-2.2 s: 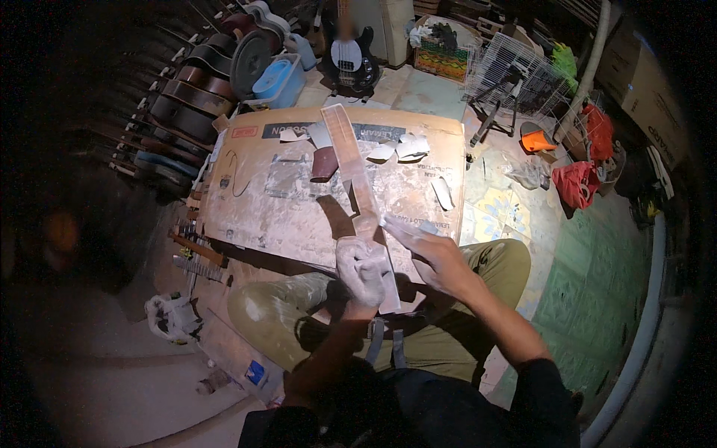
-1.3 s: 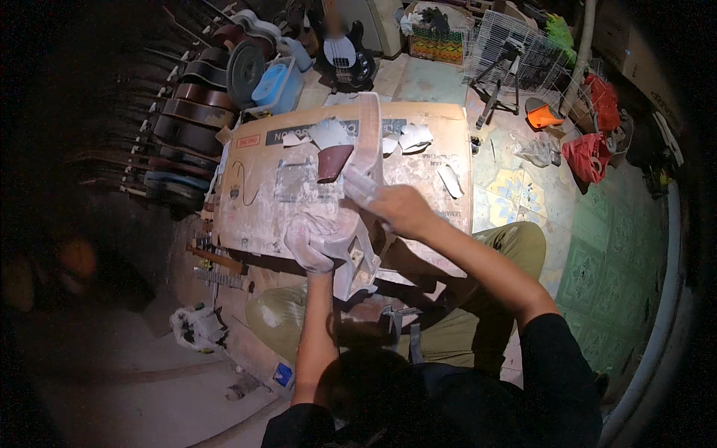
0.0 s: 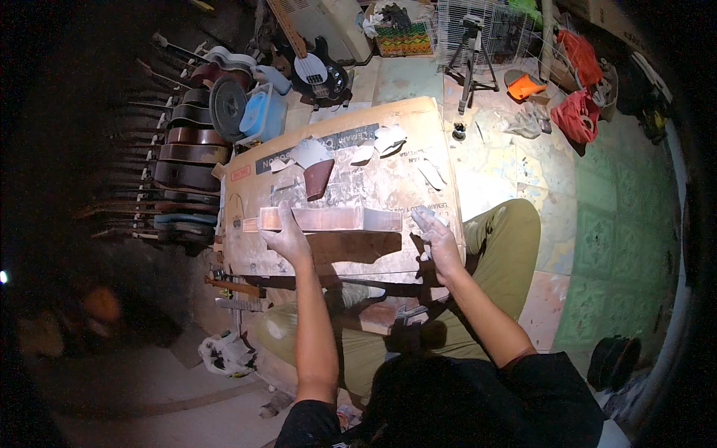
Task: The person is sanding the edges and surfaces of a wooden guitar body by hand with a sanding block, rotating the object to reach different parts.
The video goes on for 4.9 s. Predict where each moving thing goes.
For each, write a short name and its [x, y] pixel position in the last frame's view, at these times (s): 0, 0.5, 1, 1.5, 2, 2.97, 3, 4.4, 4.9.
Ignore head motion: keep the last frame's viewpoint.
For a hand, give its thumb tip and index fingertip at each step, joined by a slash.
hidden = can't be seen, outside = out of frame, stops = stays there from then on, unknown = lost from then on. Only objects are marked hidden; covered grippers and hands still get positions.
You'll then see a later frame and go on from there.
sanding block with gray sandpaper: [425, 217] [438, 214] [436, 207] [436, 207] hidden hidden hidden [400, 176] [366, 187]
left hand: [284, 202]/[272, 205] [295, 199]/[269, 205] [287, 209]/[264, 217] [257, 235]/[263, 226] [308, 225]/[269, 226] [304, 174]/[297, 160] [312, 173]/[304, 158] [361, 195]/[358, 182] [371, 193]/[368, 173]
right hand: [424, 234]/[418, 213] [420, 243]/[418, 221] [399, 244]/[391, 218] [384, 219]/[381, 189] [406, 206]/[401, 173] [311, 140]/[315, 134] [317, 139]/[320, 133] [402, 191]/[410, 166] [377, 193]/[377, 173]

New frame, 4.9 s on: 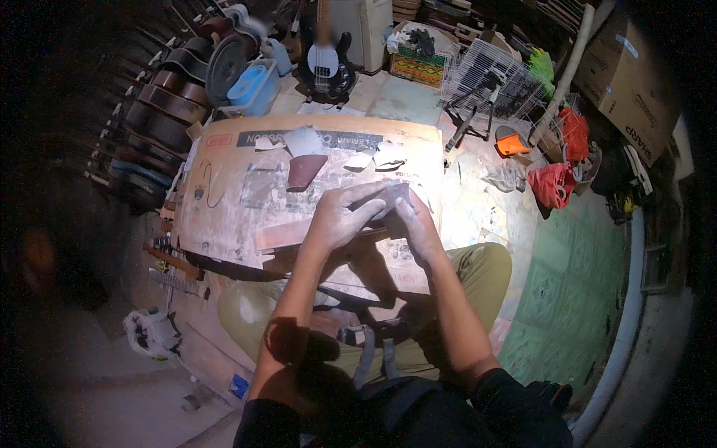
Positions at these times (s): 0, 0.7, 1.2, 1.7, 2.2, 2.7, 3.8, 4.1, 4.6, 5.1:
wooden guitar body: [308, 232] [328, 221] [331, 234] stops
sanding block with gray sandpaper: [394, 197] [432, 202] [387, 212] [384, 220] [393, 206] [392, 203] [396, 200] [379, 215] [382, 216] [391, 199]
left hand: [381, 204]/[382, 182] [383, 222]/[364, 190] [374, 224]/[359, 205] [367, 219]/[365, 210] [362, 220]/[365, 211] [369, 222]/[363, 210] [372, 223]/[364, 210] [372, 223]/[360, 207] [363, 216]/[361, 208] [372, 224]/[360, 209]
right hand: [388, 205]/[387, 185] [428, 200]/[438, 189] [404, 221]/[408, 196] [402, 232]/[406, 207] [411, 223]/[412, 197] [415, 221]/[415, 193] [408, 222]/[408, 195] [407, 217]/[408, 190] [404, 218]/[407, 193] [403, 221]/[402, 194]

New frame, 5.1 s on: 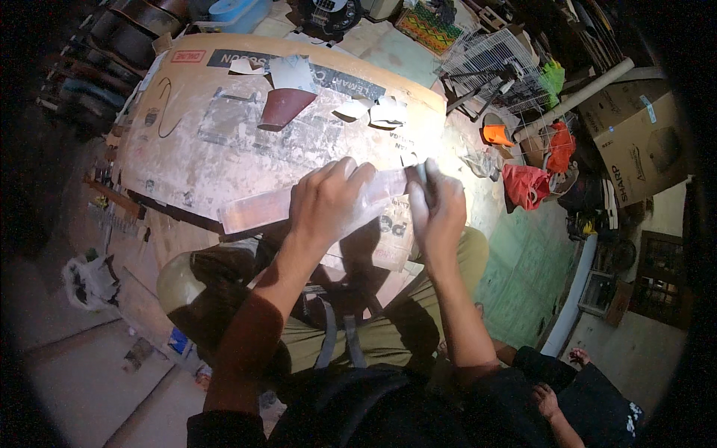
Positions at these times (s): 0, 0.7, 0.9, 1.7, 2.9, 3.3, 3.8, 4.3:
wooden guitar body: [316, 199] [320, 192] [320, 181] [340, 194] [342, 200] [338, 196] [341, 199] [332, 156]
sanding block with gray sandpaper: [418, 181] [443, 200] [441, 209] [427, 175] [401, 194] [392, 194] [394, 198] [409, 223]
left hand: [371, 197]/[362, 176] [363, 195]/[355, 167] [357, 193]/[331, 163] [381, 198]/[360, 176] [364, 190]/[364, 189] [360, 181]/[357, 181] [370, 194]/[350, 175] [335, 117]/[325, 112]
right hand: [406, 200]/[417, 171] [429, 205]/[442, 186] [436, 212]/[452, 194] [414, 190]/[430, 169] [394, 199]/[408, 175] [391, 192]/[400, 173] [397, 196]/[409, 178] [404, 217]/[408, 211]

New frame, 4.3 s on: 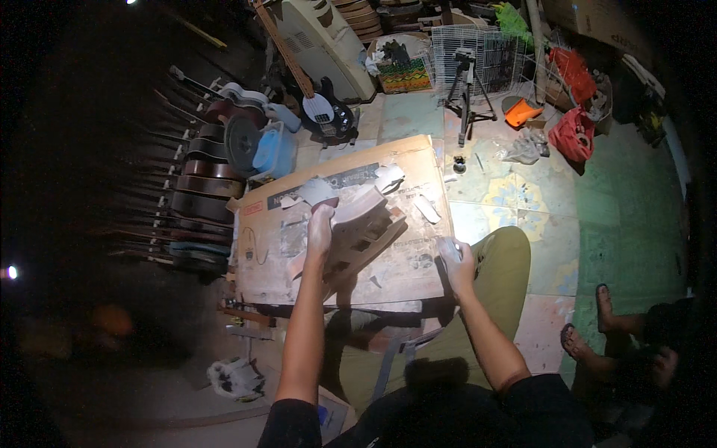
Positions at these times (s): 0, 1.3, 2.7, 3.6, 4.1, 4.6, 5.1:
wooden guitar body: [350, 233] [339, 229] [344, 243] [350, 244] [353, 244] [354, 253] [342, 235]
sanding block with gray sandpaper: [450, 249] [427, 250] [365, 217] [399, 197] [398, 209] [391, 229] [426, 257]
left hand: [332, 210]/[332, 208] [317, 194]/[326, 198] [340, 206]/[352, 214] [354, 216]/[356, 224] [351, 220]/[356, 227] [353, 222]/[357, 232] [358, 222]/[344, 210]
right hand: [440, 246]/[447, 240] [431, 248]/[444, 237] [359, 224]/[367, 203] [390, 212]/[391, 194] [400, 218]/[399, 197] [395, 226]/[396, 206] [420, 256]/[430, 245]

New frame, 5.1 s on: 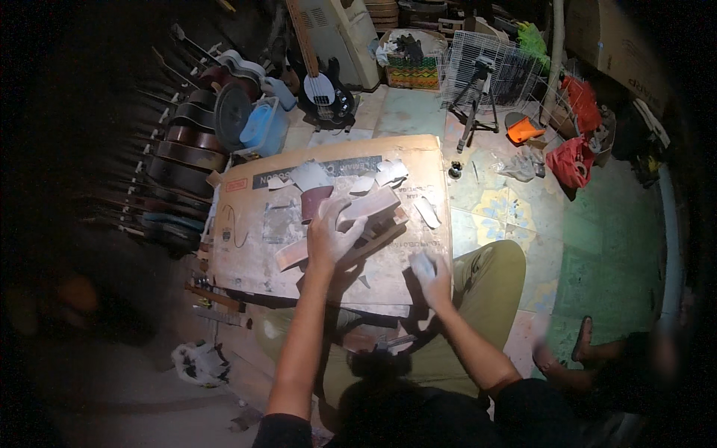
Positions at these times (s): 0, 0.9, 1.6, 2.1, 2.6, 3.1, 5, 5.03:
wooden guitar body: [342, 230] [353, 229] [346, 245] [344, 243] [346, 244] [345, 247] [347, 237] [347, 239]
sanding block with gray sandpaper: [421, 262] [426, 250] [412, 237] [411, 246] [413, 226] [415, 214] [421, 231] [420, 230]
left hand: [361, 218]/[348, 202] [367, 209]/[352, 193] [374, 230]/[374, 226] [378, 229]/[378, 225] [375, 233]/[376, 225] [377, 235]/[379, 228] [372, 246]/[343, 220] [373, 247]/[345, 222]
right hand: [416, 261]/[426, 250] [419, 253]/[429, 240] [408, 238]/[418, 218] [410, 241]/[414, 221] [408, 232]/[415, 212] [409, 223]/[419, 214] [418, 241]/[426, 221] [416, 241]/[423, 222]

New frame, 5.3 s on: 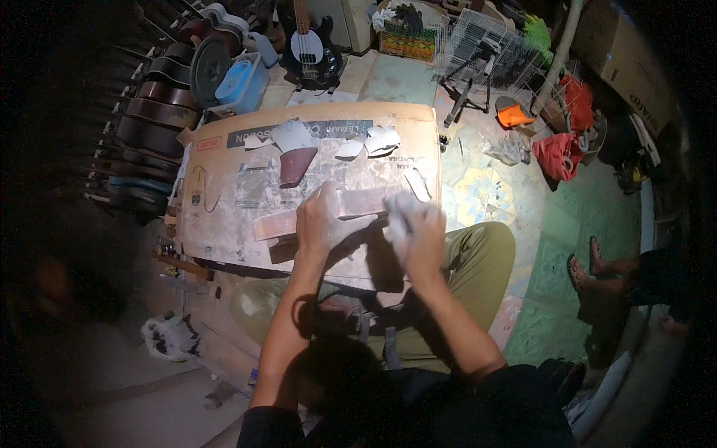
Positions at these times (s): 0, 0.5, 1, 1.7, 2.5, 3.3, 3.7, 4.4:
wooden guitar body: [329, 211] [330, 221] [332, 229] [338, 236] [348, 242] [355, 246] [361, 252] [365, 258]
sanding block with gray sandpaper: [398, 211] [398, 211] [384, 224] [392, 224] [419, 220] [418, 246] [422, 260] [432, 256]
left hand: [370, 216]/[338, 196] [377, 220]/[348, 201] [379, 225]/[349, 208] [383, 222]/[354, 209] [377, 226]/[374, 206] [387, 254]/[383, 239] [401, 273]/[395, 266] [398, 282]/[396, 277]
right hand: [396, 224]/[402, 201] [397, 221]/[405, 202] [387, 223]/[396, 204] [394, 225]/[406, 207] [409, 233]/[422, 218] [410, 257]/[422, 244] [416, 272]/[430, 259] [428, 258]/[444, 250]

